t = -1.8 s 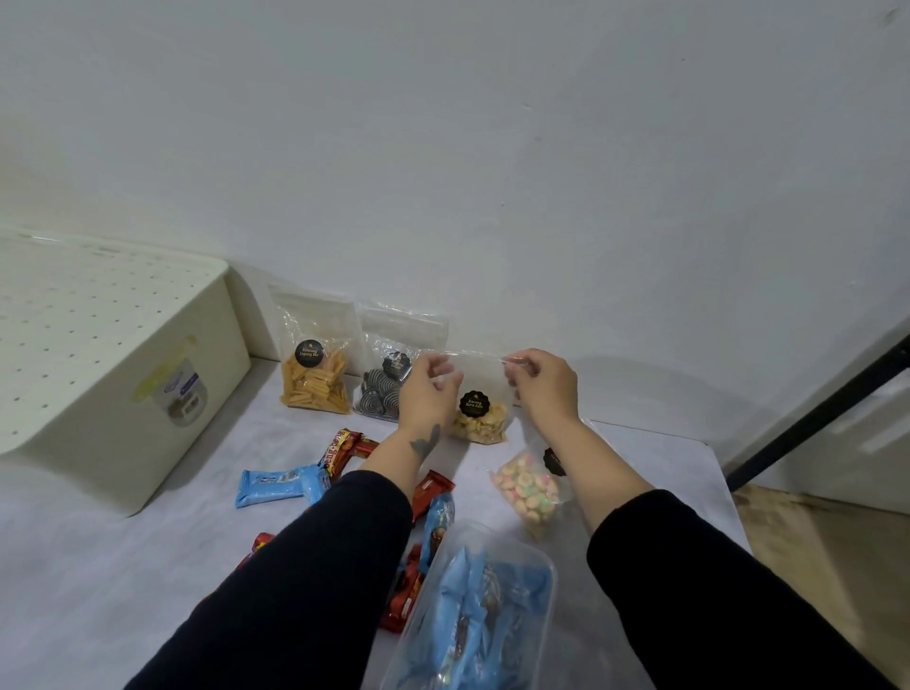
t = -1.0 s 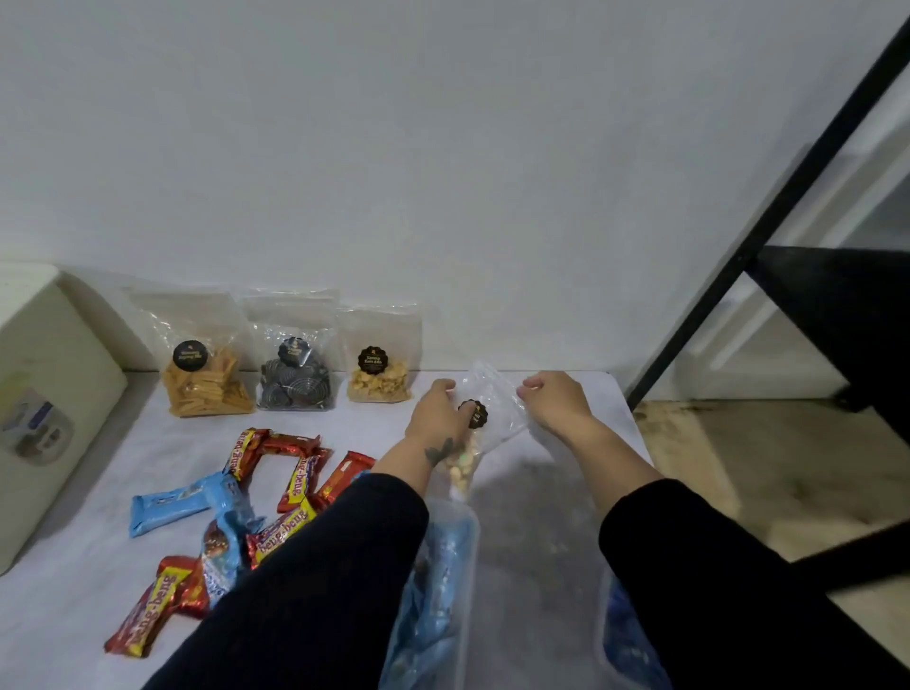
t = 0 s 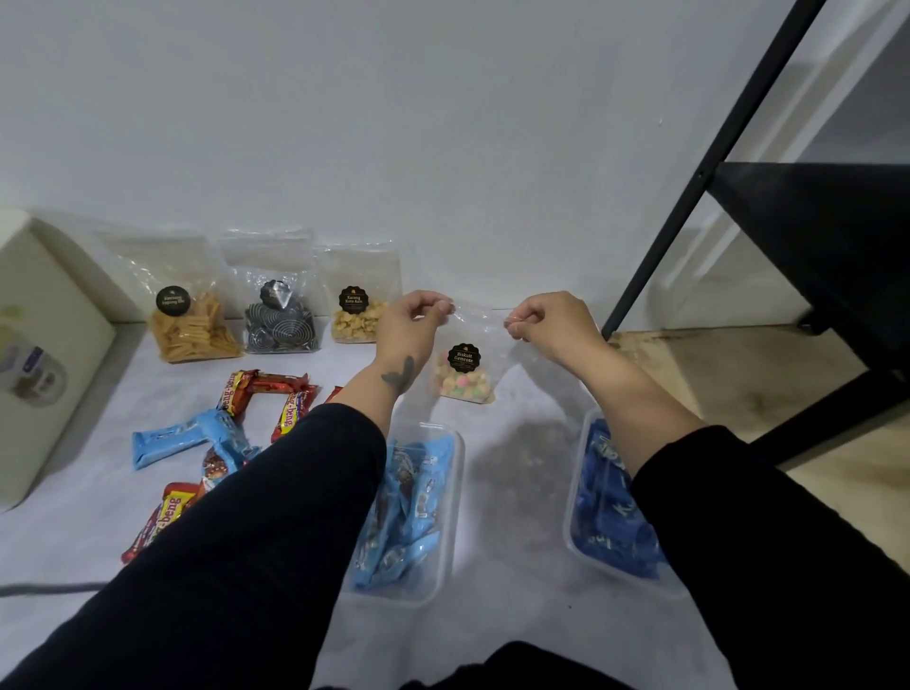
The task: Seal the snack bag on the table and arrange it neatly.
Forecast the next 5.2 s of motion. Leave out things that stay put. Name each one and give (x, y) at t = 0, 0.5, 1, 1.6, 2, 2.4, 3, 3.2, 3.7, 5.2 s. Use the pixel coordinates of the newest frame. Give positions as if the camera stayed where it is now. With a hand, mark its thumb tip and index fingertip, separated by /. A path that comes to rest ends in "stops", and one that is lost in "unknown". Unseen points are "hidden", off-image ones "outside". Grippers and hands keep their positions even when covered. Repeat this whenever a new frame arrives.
clear bag of pastel candies: (465, 363) (465, 358) (467, 360) (461, 357) (469, 355) (459, 353) (453, 349) (453, 350) (459, 348) (462, 344)
right hand: (513, 328)/(507, 325) (498, 315)/(496, 315) (489, 313)/(489, 314) (470, 305)/(469, 310) (476, 300)/(470, 310) (479, 308)/(479, 311) (503, 313)/(502, 318) (502, 313)/(499, 317) (498, 311)/(493, 312) (475, 300)/(473, 303)

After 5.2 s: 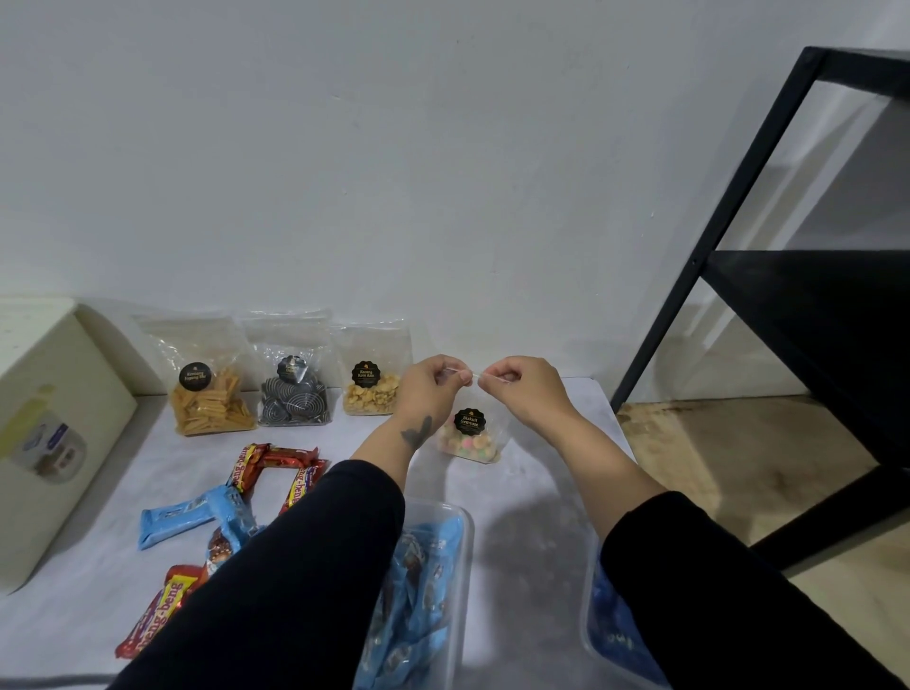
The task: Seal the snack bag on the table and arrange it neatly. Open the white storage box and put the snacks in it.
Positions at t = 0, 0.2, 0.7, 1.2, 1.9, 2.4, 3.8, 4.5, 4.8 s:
clear bag of pastel candies: (471, 425) (473, 425) (474, 427) (473, 417) (461, 414) (442, 383) (431, 380) stops
white perforated box lid: (21, 323) (21, 323) (21, 323) (21, 323) (21, 323) (21, 323) (21, 323) (52, 403) (62, 398)
left hand: (467, 370)/(471, 373) (470, 372)/(474, 374) (469, 373)/(473, 375) (456, 350)/(458, 369) (439, 353)/(448, 361) (430, 383)/(410, 371) outside outside outside
right hand: (483, 378)/(482, 380) (483, 376)/(483, 381) (477, 373)/(478, 380) (486, 372)/(478, 379) (463, 369)/(466, 370) (471, 358)/(472, 342) outside outside/(47, 349) outside/(26, 352)

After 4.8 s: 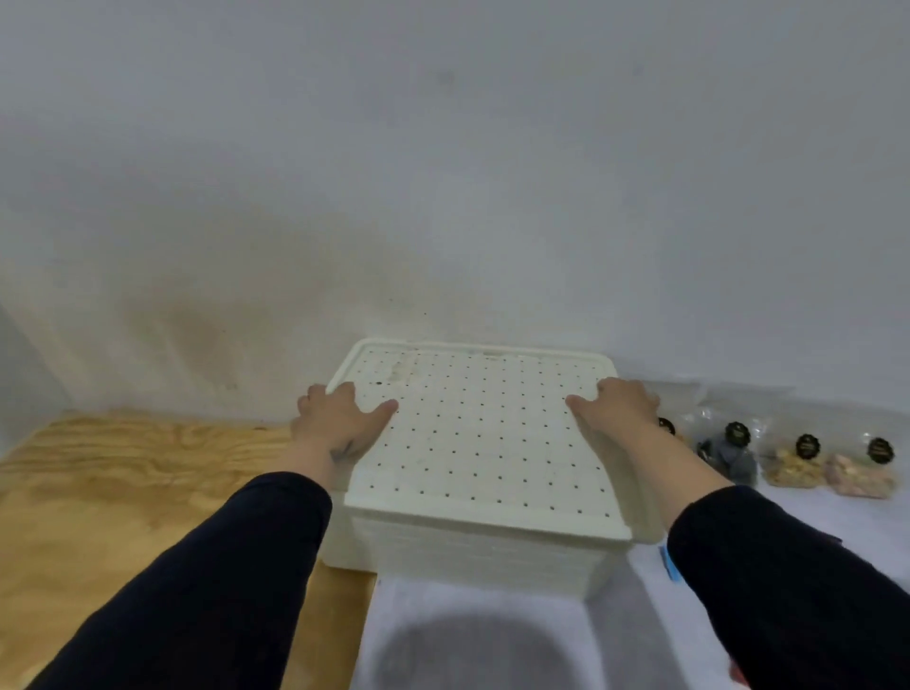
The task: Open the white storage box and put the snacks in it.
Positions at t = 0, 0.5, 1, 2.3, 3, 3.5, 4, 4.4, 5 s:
clear bag of orange crackers: (668, 425) (668, 425) (668, 425) (668, 425) (668, 425) (668, 425) (666, 434) (692, 410) (561, 317)
clear bag of dark striped cookies: (729, 444) (729, 444) (729, 444) (729, 444) (729, 444) (729, 444) (725, 440) (764, 420) (653, 309)
white perforated box lid: (483, 430) (496, 386) (481, 606) outside (435, 686) stops
left hand: (393, 402)/(350, 390) (383, 371)/(328, 380) outside/(253, 655) outside/(313, 660) (672, 624)/(664, 610) (673, 480)/(641, 445) (664, 461)/(640, 412) (680, 438)/(665, 387) (550, 354)/(535, 288)
right hand: (570, 393)/(599, 395) (613, 354)/(650, 348) (664, 659)/(704, 595) outside (752, 658)/(759, 632) (752, 489)/(757, 445) (725, 468)/(745, 419) (767, 450)/(791, 394) (653, 341)/(685, 269)

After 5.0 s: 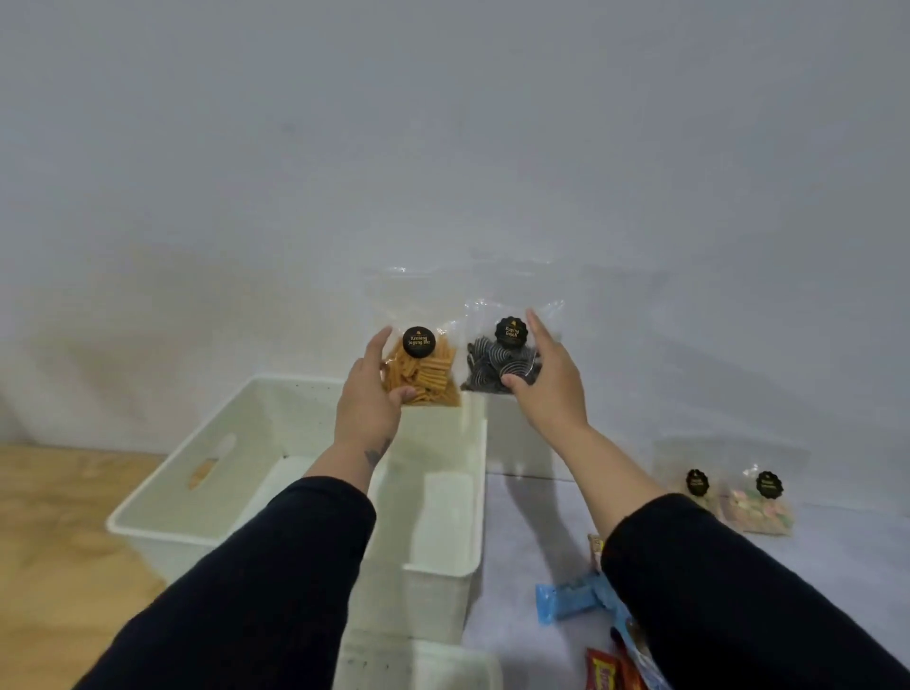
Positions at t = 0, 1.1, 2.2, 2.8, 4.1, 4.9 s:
clear bag of pastel candies: (761, 497) (761, 497) (761, 497) (761, 497) (761, 459) (421, 421)
clear bag of small yellow snacks: (692, 484) (692, 484) (692, 484) (692, 484) (683, 473) (355, 449)
clear bag of orange crackers: (419, 353) (302, 443) stops
clear bag of dark striped cookies: (505, 344) (359, 448) stops
left hand: (408, 389)/(390, 325) (282, 448)/(276, 407) (536, 493)/(545, 471) (699, 561)/(683, 524) (678, 504)/(678, 452) (344, 481)/(342, 421)
right hand: (506, 375)/(533, 306) (368, 467)/(373, 422) (605, 504)/(599, 470) (876, 623)/(854, 583) (783, 477)/(780, 414) (439, 434)/(435, 359)

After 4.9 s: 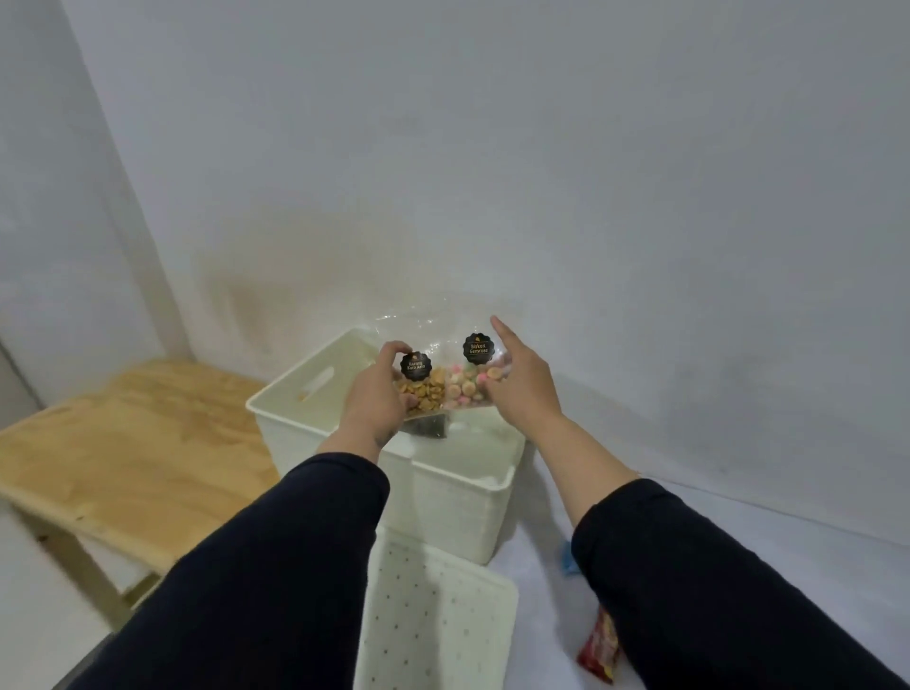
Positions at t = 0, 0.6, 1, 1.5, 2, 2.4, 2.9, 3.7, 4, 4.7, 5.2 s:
clear bag of pastel candies: (475, 364) (488, 414) (489, 427) (484, 427) (497, 428) stops
clear bag of small yellow snacks: (419, 376) (455, 413) (458, 417) (448, 418) (457, 424) (465, 428) stops
left hand: (408, 400)/(413, 352) (438, 425)/(451, 393) (434, 430)/(458, 397) (425, 410)/(440, 386) (497, 406)/(509, 390) (758, 615)/(750, 583) outside/(836, 686) outside/(903, 671) outside outside outside
right hand: (488, 376)/(494, 314) (502, 424)/(511, 377) (492, 417)/(509, 392) (486, 415)/(504, 388) (536, 414)/(545, 391) (841, 672)/(827, 615) outside outside outside outside outside

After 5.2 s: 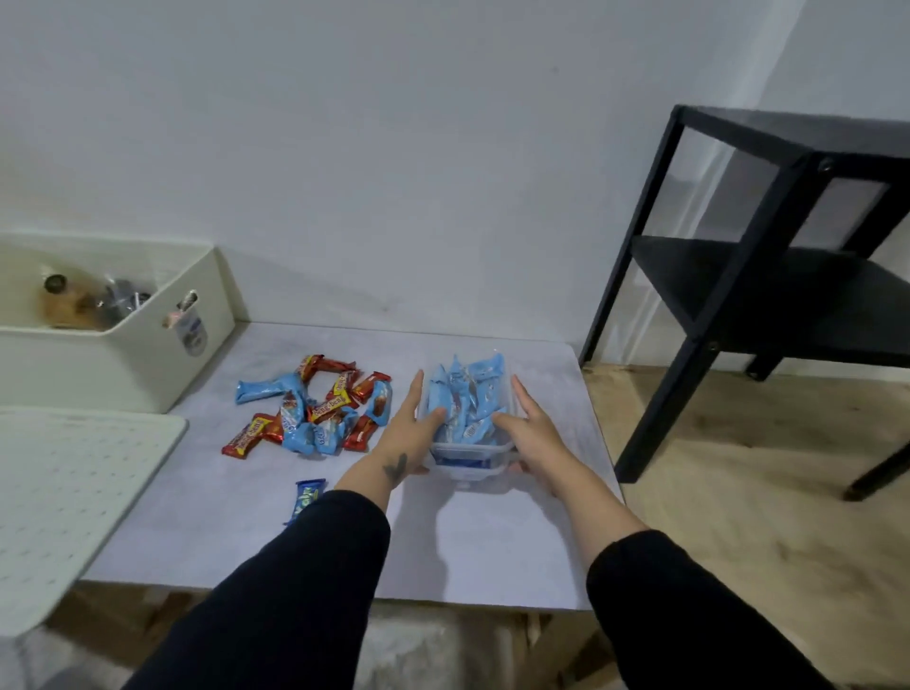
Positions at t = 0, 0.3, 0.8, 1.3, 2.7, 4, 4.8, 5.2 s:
clear tub of light blue snack packets: (468, 405) (310, 376) outside (11, 240) (124, 324) (116, 321) stops
clear tub of dark blue snack packets: (468, 455) (311, 432) outside (25, 292) hidden hidden hidden hidden
handful of blue and red snack bars: (284, 411) (284, 411) (284, 411) (284, 411) (284, 411) (284, 411) (271, 407) (259, 351)
handful of light blue wrapped snack bars: (338, 431) (338, 431) (338, 431) (338, 431) (338, 431) (338, 431) (348, 420) (316, 359)
left hand: (444, 405)/(417, 368) (271, 381)/(243, 346) outside outside (91, 340)/(114, 300) (286, 436)/(313, 410) (293, 427)/(288, 413) (267, 366)/(259, 361)
right hand: (496, 417)/(513, 375) (329, 384)/(352, 335) outside/(39, 221) (34, 246)/(69, 202) (150, 315)/(183, 266) (281, 449)/(329, 413) (333, 444)/(342, 420) (308, 375)/(321, 357)

